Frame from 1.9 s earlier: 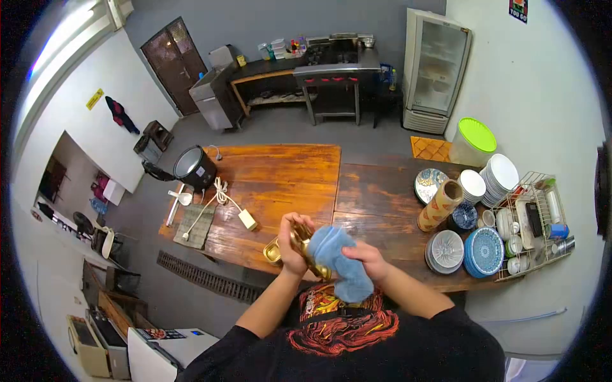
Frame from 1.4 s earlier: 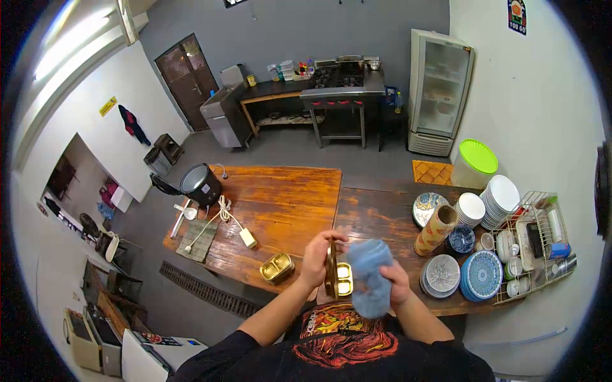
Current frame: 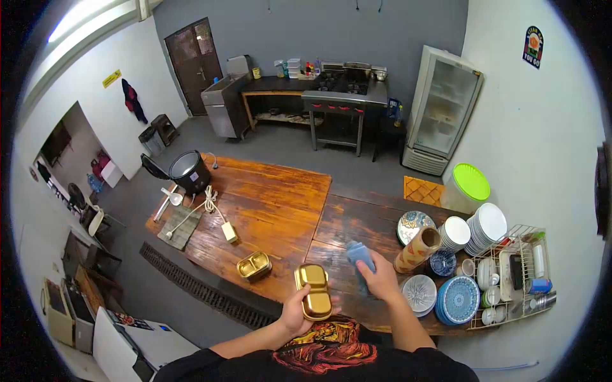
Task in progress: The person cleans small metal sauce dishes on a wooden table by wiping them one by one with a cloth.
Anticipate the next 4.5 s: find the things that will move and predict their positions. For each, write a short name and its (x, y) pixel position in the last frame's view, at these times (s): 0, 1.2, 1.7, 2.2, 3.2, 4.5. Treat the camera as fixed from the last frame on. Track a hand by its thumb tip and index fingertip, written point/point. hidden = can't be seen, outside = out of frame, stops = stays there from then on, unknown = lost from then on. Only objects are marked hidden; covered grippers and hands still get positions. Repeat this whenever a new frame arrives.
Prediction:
blue cloth: (361, 260) (295, 275) (284, 265) (301, 274) (301, 296) (327, 295)
gold two-compartment sauce dish: (314, 291) (278, 305) (257, 294) (271, 306) (294, 330) (314, 327)
left hand: (305, 279)/(324, 277) (267, 291)/(292, 312) (242, 283)/(278, 291) (252, 290)/(285, 304) (287, 308)/(314, 316) (307, 305)/(329, 320)
right hand: (355, 270)/(356, 261) (293, 281)/(299, 281) (279, 275)/(286, 269) (288, 287)/(295, 275) (300, 306)/(306, 301) (322, 298)/(331, 294)

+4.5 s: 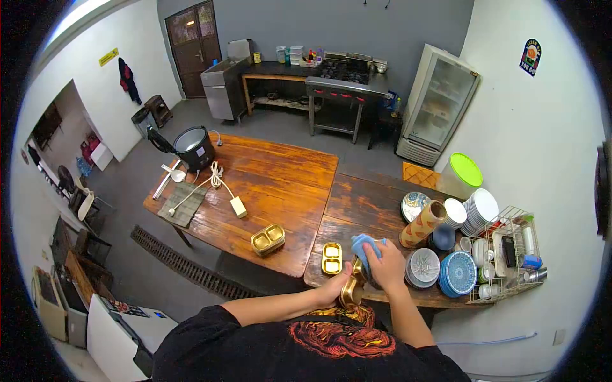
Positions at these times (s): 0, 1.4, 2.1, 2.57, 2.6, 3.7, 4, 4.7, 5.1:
blue cloth: (365, 251) (355, 261) (344, 267) (370, 268) (364, 267) (364, 270) (371, 280) (405, 314) (399, 283)
gold two-compartment sauce dish: (354, 285) (347, 295) (339, 288) (343, 275) (343, 275) (346, 278) (352, 288) (395, 290) (385, 281)
left hand: (347, 262)/(366, 277) (353, 282)/(361, 283) (325, 268)/(351, 273) (330, 265)/(356, 273) (330, 265)/(356, 273) (337, 264)/(352, 270) (348, 270)/(361, 275) (384, 280)/(391, 284) (381, 281)/(392, 287)
right hand: (362, 254)/(368, 251) (355, 263)/(357, 259) (344, 282)/(341, 269) (366, 281)/(363, 268) (365, 282)/(361, 269) (364, 277)/(365, 269) (370, 287)/(373, 278) (401, 295)/(399, 277) (399, 296)/(398, 281)

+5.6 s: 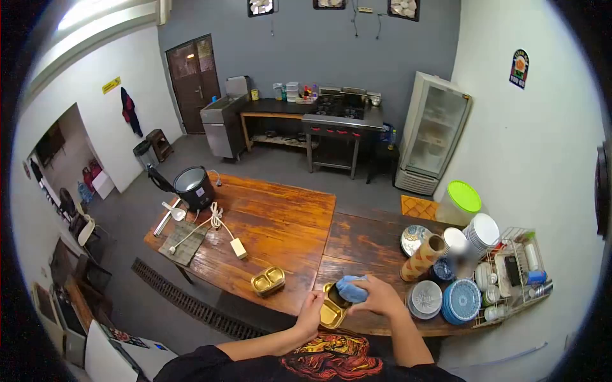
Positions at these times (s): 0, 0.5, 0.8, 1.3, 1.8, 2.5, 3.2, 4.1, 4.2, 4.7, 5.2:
blue cloth: (351, 288) (300, 255) (271, 262) (282, 270) (345, 364) (343, 356) (374, 365) (448, 304) (446, 295) (401, 287) (328, 289)
gold two-compartment sauce dish: (334, 306) (285, 287) (281, 289) (276, 293) (272, 279) stops
gold two-compartment sauce dish: (332, 294) (332, 294) (332, 294) (332, 294) (332, 294) (332, 294) (332, 294) (340, 295) (341, 294) (329, 290) (328, 315)
left hand: (318, 294)/(326, 296) (276, 268)/(285, 275) (265, 265)/(271, 273) (273, 272)/(275, 281) (267, 275)/(266, 276) (263, 278)/(257, 270) (306, 305)/(305, 297) (344, 303)/(339, 303) (347, 301)/(343, 301) (329, 297)/(330, 293) (325, 308)/(329, 281)
right hand: (354, 303)/(353, 288) (296, 265)/(303, 260) (273, 266)/(278, 261) (279, 278)/(282, 272) (339, 362)/(350, 364) (338, 356)/(348, 358) (366, 355)/(366, 358) (461, 305)/(444, 287) (455, 299)/(439, 281) (409, 280)/(403, 274) (331, 300)/(328, 284)

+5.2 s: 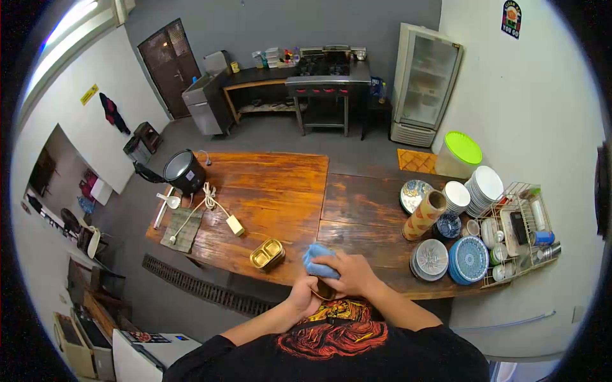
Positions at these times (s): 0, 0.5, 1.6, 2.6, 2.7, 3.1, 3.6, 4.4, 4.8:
blue cloth: (320, 262) (325, 247) (325, 243) (316, 260) (306, 274) (309, 267) (313, 262) (343, 270) (331, 256)
gold two-compartment sauce dish: (324, 289) (320, 281) (316, 277) (314, 286) (312, 297) (313, 291) (314, 289) (315, 269) (313, 277)
left hand: (319, 283)/(322, 252) (311, 289)/(323, 261) (280, 254)/(322, 258) (290, 257)/(323, 259) (291, 257)/(322, 258) (293, 257)/(318, 255) (309, 265)/(324, 260) (310, 287)/(311, 247) (311, 292)/(316, 252)
right hand: (325, 274)/(319, 256) (326, 263)/(324, 247) (319, 262)/(318, 249) (320, 272)/(320, 257) (313, 282)/(310, 267) (314, 274)/(314, 259) (319, 267)/(321, 252) (334, 258)/(334, 249) (331, 250)/(331, 238)

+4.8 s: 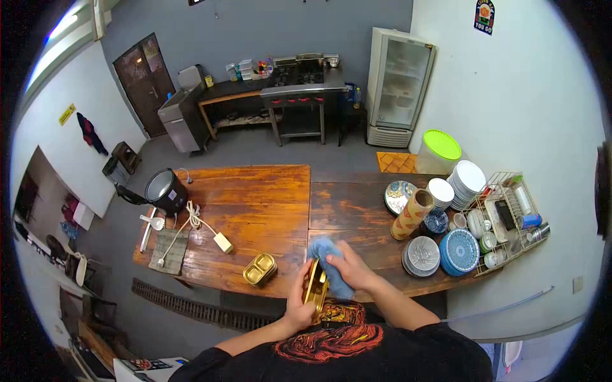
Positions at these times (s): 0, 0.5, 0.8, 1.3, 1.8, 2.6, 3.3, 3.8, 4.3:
blue cloth: (330, 265) (328, 259) (324, 287) (318, 270) (292, 260) (242, 262) (248, 256) (278, 260) (304, 258)
gold two-compartment sauce dish: (315, 287) (318, 292) (305, 282) (304, 296) (294, 301) (253, 296) (252, 289) (271, 288) (296, 282)
left hand: (315, 302)/(314, 262) (317, 305)/(316, 265) (313, 304)/(298, 266) (313, 314)/(304, 275) (301, 315)/(286, 286) (261, 300)/(247, 279) (250, 292)/(246, 278) (270, 295)/(267, 283) (294, 299)/(290, 289)
right hand: (329, 258)/(327, 247) (327, 262)/(324, 250) (319, 271)/(311, 270) (318, 262)/(313, 253) (289, 270)/(294, 262) (240, 275)/(239, 263) (242, 257)/(253, 250) (270, 262)/(278, 254) (295, 259)/(302, 252)

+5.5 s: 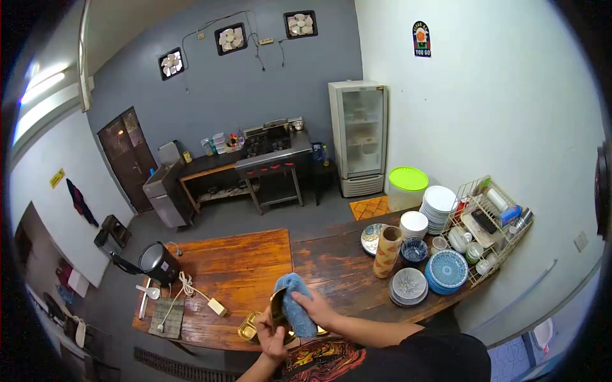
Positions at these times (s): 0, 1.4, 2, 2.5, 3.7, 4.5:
blue cloth: (296, 303) (300, 314) (311, 309) (312, 292) (305, 301) (313, 291)
gold two-compartment sauce dish: (278, 310) (273, 314) (281, 316) (295, 311) (279, 317) (295, 314)
left hand: (284, 329)/(274, 323) (274, 309)/(275, 298) (280, 317)/(275, 303) (295, 317)/(295, 301) (289, 315)/(283, 301) (283, 322)/(283, 313)
right hand: (292, 294)/(290, 294) (296, 311)/(292, 295) (310, 312)/(306, 298) (313, 297)/(309, 285) (300, 310)/(303, 301) (312, 291)/(308, 277)

